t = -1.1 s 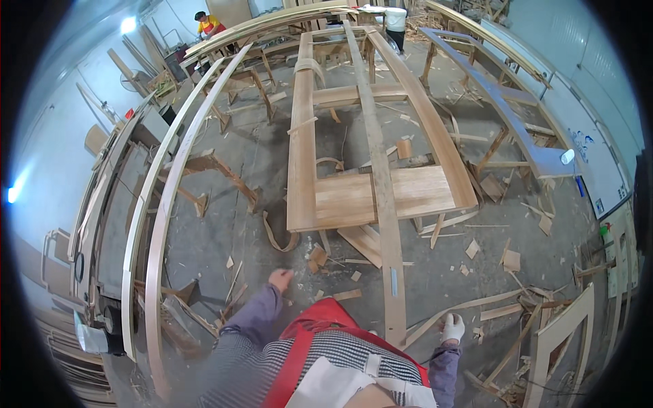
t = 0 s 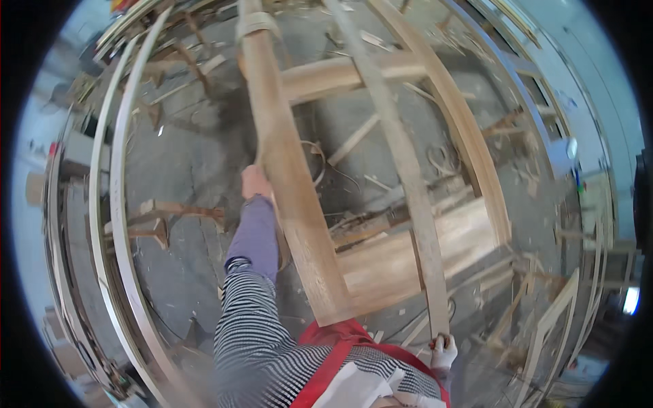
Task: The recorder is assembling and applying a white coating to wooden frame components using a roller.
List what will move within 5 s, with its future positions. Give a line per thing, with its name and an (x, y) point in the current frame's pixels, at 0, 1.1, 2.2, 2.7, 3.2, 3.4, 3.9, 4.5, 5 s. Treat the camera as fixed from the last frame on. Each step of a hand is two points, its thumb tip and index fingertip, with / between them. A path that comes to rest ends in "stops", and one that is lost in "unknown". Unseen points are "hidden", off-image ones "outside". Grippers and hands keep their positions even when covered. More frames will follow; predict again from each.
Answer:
white paint roller with blue handle: (572, 156) (572, 156) (572, 156) (572, 156) (572, 156) (572, 156) (574, 154) (591, 174) (574, 145)
left hand: (260, 173)/(258, 172) (420, 350)/(413, 350) (480, 325)/(470, 324) (503, 281)/(495, 287) (525, 219)/(519, 223) (526, 211)/(520, 215) (532, 238)/(526, 243) (501, 222)/(495, 229) (517, 160)/(509, 159)
right hand: (441, 336)/(439, 335) (450, 403)/(448, 401) (533, 311)/(529, 310) (555, 258)/(551, 258) (565, 218)/(563, 218) (572, 194)/(571, 195) (570, 178)/(569, 181) (582, 206)/(581, 210) (566, 180)/(567, 183)

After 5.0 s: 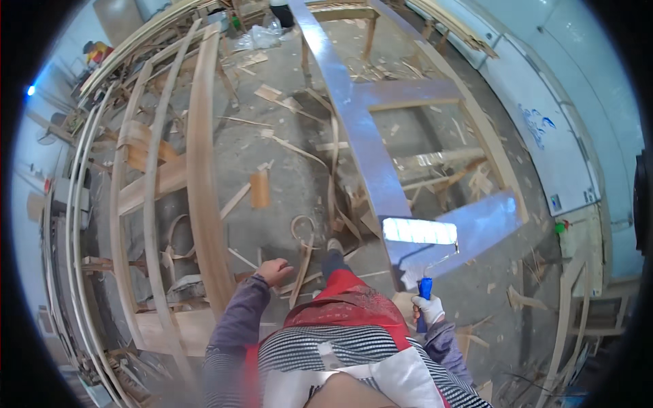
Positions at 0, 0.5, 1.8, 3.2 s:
white paint roller with blue handle: (424, 245) (350, 75) (283, 4) outside
left hand: (292, 269)/(287, 265) (240, 275)/(236, 280) (231, 79)/(229, 84) (242, 24)/(240, 27)
right hand: (413, 299)/(417, 303) (355, 143)/(354, 146) (280, 22)/(284, 26) outside

